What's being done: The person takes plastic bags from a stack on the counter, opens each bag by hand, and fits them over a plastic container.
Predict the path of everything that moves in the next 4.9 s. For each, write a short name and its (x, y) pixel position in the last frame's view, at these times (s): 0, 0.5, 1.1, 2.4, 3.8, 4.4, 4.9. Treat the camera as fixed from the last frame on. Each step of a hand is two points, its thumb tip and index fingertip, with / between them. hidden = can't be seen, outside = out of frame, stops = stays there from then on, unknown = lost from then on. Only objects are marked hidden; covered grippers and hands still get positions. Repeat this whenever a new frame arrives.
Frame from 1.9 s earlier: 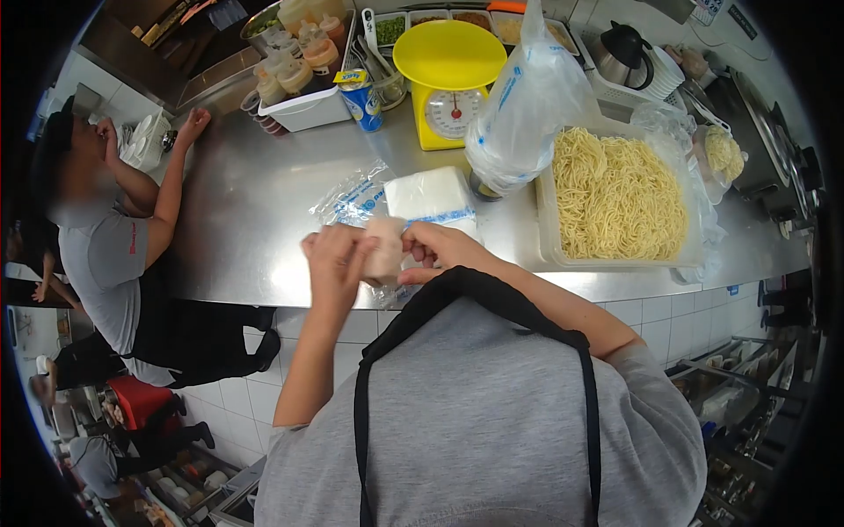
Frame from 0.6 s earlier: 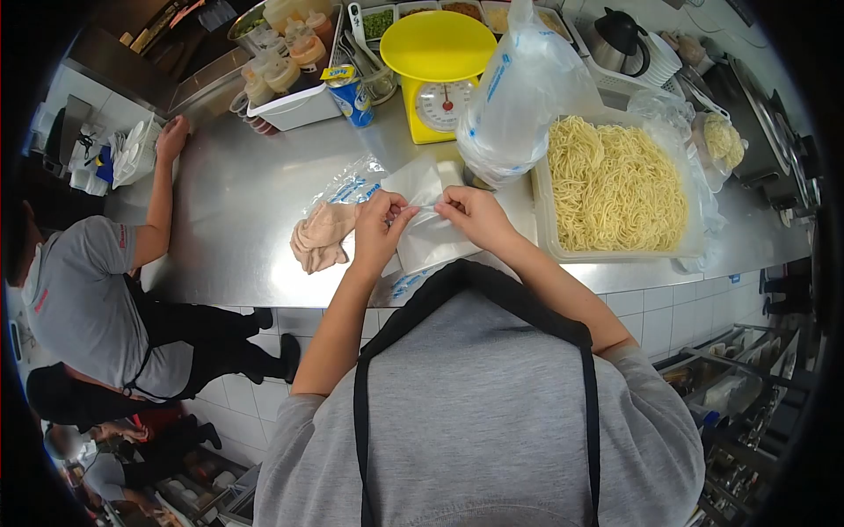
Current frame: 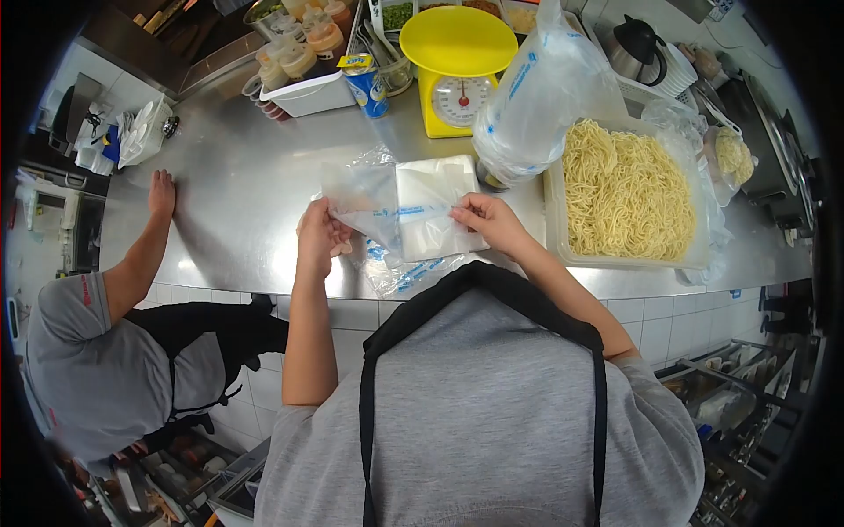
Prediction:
clear plastic bag: (393, 211) (389, 220) (441, 229) (564, 45) (551, 72) (560, 82) (560, 82)
left hand: (328, 198)/(341, 207) (317, 183)/(313, 219) (450, 239)/(432, 214) (507, 115)/(502, 80) (538, 139)/(517, 92) (475, 155)/(462, 99) (459, 202)/(461, 166)
right hand: (451, 214)/(460, 220) (449, 214)/(455, 216) (477, 254)/(512, 252) (562, 125)/(586, 91) (552, 116)/(558, 84) (492, 230)/(517, 176) (509, 219)/(532, 191)

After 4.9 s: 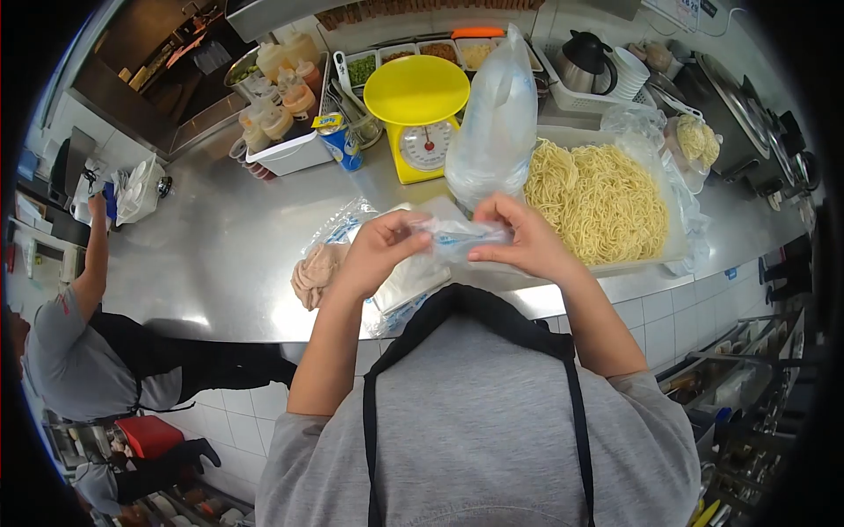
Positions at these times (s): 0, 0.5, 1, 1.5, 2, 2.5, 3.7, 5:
clear plastic bag: (455, 237) (467, 228) (607, 136) (499, 122) (497, 119) (499, 115) (495, 129) (495, 134)
left hand: (425, 239)/(425, 208) (430, 246)/(420, 249) (427, 241)/(410, 217) (478, 201)/(464, 160) (470, 196)/(458, 164) (488, 204)/(491, 190) (485, 204)/(455, 160) (411, 247)/(402, 243)
right hand: (471, 248)/(488, 220) (453, 257)/(467, 251) (540, 221)/(552, 148) (503, 200)/(524, 161) (506, 185)/(517, 134) (513, 189)/(530, 166) (502, 187)/(518, 153) (403, 255)/(413, 258)

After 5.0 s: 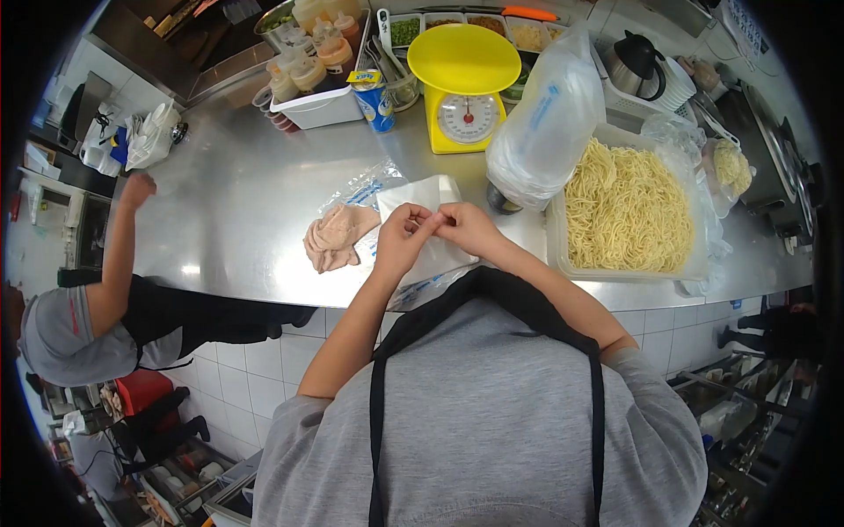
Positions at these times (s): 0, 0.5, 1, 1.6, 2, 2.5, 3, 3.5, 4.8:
clear plastic bag: (419, 217) (405, 231) (383, 231) (418, 233) (457, 221) (585, 122) (576, 89) (556, 99) (563, 108)
left hand: (439, 221)/(429, 215) (370, 212)/(371, 218) (321, 209)/(330, 220) (400, 214)/(397, 205) (423, 202)/(414, 200) (495, 230)/(427, 199) (525, 156)/(546, 121) (524, 181)/(537, 143) (568, 159)/(526, 74)
right hand: (428, 228)/(438, 232) (429, 228)/(435, 231) (438, 217)/(439, 227) (434, 216)/(437, 209) (490, 224)/(518, 218) (630, 227)/(668, 189) (570, 189)/(575, 144) (575, 179)/(584, 164) (583, 118)/(578, 93)

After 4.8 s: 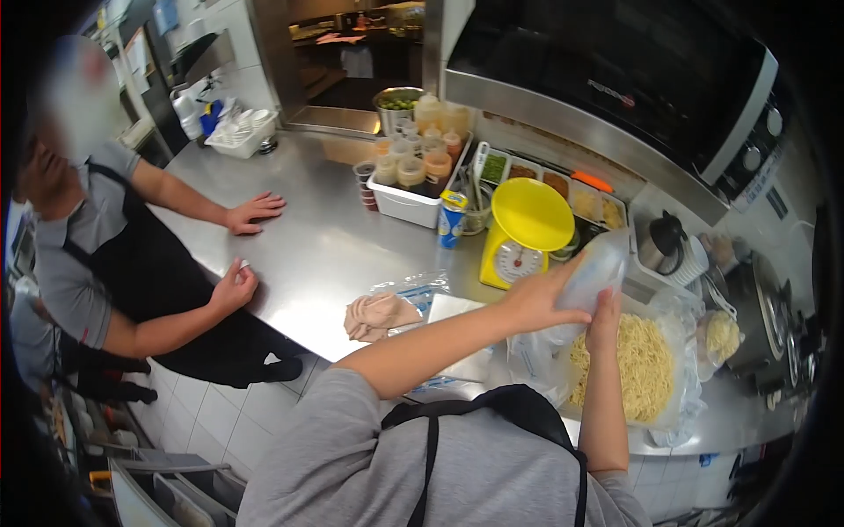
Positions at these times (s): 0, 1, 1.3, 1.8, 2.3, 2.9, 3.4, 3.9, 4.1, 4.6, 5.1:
clear plastic bag: (593, 279) (579, 294) (579, 294) (579, 294) (579, 294) (579, 294) (579, 294) hidden hidden hidden hidden
clear plastic bag: hidden (481, 355) (480, 352) (478, 353) (478, 354) (528, 377) (508, 355) (654, 266) (650, 251) (585, 283) (578, 288)
left hand: (586, 318)/(578, 250) (401, 317)/(399, 307) (457, 343)/(461, 314) (462, 365)/(460, 360) (465, 357)/(467, 359) (496, 377)/(498, 370) (476, 329)/(479, 322) (585, 289)/(587, 283) (575, 294)/(584, 276) (551, 331)/(558, 297) (535, 345)/(547, 326)
right hand: (605, 290)/(608, 268) (492, 356)/(498, 349) (479, 364)/(485, 364) (493, 352)/(498, 354) (489, 373)/(502, 340) (484, 381)/(493, 367) (516, 396)/(526, 377) (609, 316)/(641, 276) (604, 316)/(629, 278) (570, 340)/(586, 320) (560, 362)/(571, 347)

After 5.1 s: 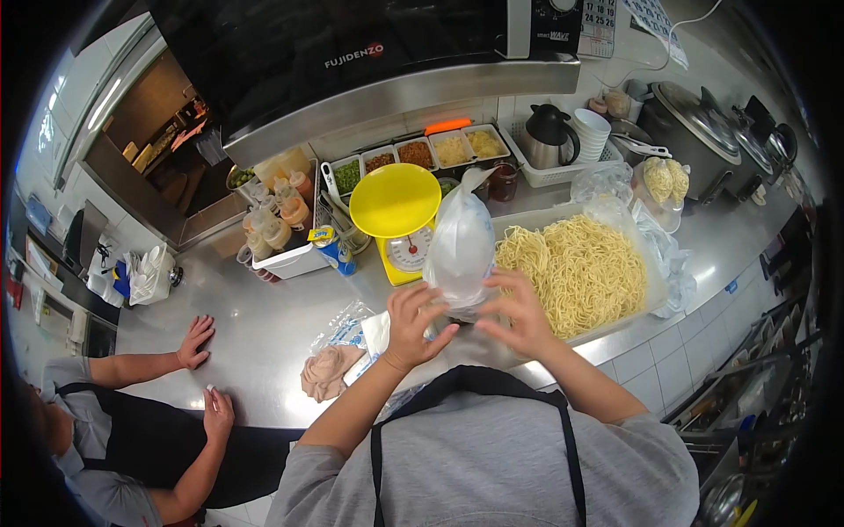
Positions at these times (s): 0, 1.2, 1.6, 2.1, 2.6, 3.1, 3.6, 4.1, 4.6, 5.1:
beige cloth: (330, 370) (330, 370) (330, 370) (335, 375) (347, 366) stops
clear plastic bag: hidden (402, 348) (393, 343) (402, 347) (405, 354) (381, 362) (341, 354) (415, 350) (410, 370) (459, 253)
left hand: (454, 323)/(448, 303) (411, 358)/(401, 358) (395, 356)/(390, 354) (336, 359)/(324, 351) (410, 347)/(404, 339) (337, 355)/(335, 346) (227, 346)/(224, 341) (313, 378)/(330, 366) (380, 376)/(366, 384) (363, 339)/(352, 325)
right hand: (483, 327)/(483, 309) (441, 347)/(436, 334) (400, 340)/(408, 332) (416, 344)/(426, 345) (402, 346)/(409, 349) (411, 339)/(413, 342) (412, 336)/(413, 339) (436, 338)/(441, 329) (435, 382)/(456, 372) (474, 309)/(477, 262)

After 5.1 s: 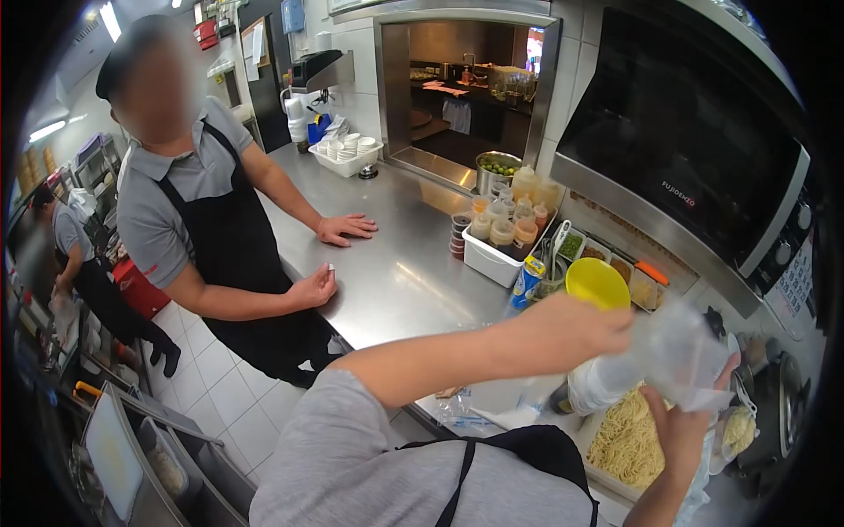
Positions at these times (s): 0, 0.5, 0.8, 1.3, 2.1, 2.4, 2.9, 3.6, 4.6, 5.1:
clear plastic bag: (675, 353) (641, 365) (657, 350) (633, 356) (626, 339) (625, 355) (620, 358) stops
clear plastic bag: hidden hidden hidden hidden hidden hidden hidden (496, 389) (525, 421) (594, 416)
left hand: (597, 356)/(603, 343) (590, 398)/(604, 372) (594, 388)/(614, 370) (570, 388)/(588, 374) (621, 377)/(621, 326) (607, 390)/(613, 350) (606, 384)/(612, 344) (483, 389)/(487, 394) (516, 426)/(519, 416) (552, 413)/(555, 406)
right hand: (643, 392)/(669, 367) (608, 397)/(635, 369) (627, 385)/(645, 372) (604, 408)/(628, 384) (611, 372)/(635, 344) (600, 397)/(626, 362) (608, 375)/(633, 353) (494, 355)/(494, 344) (538, 426)/(540, 419) (540, 454)/(560, 438)

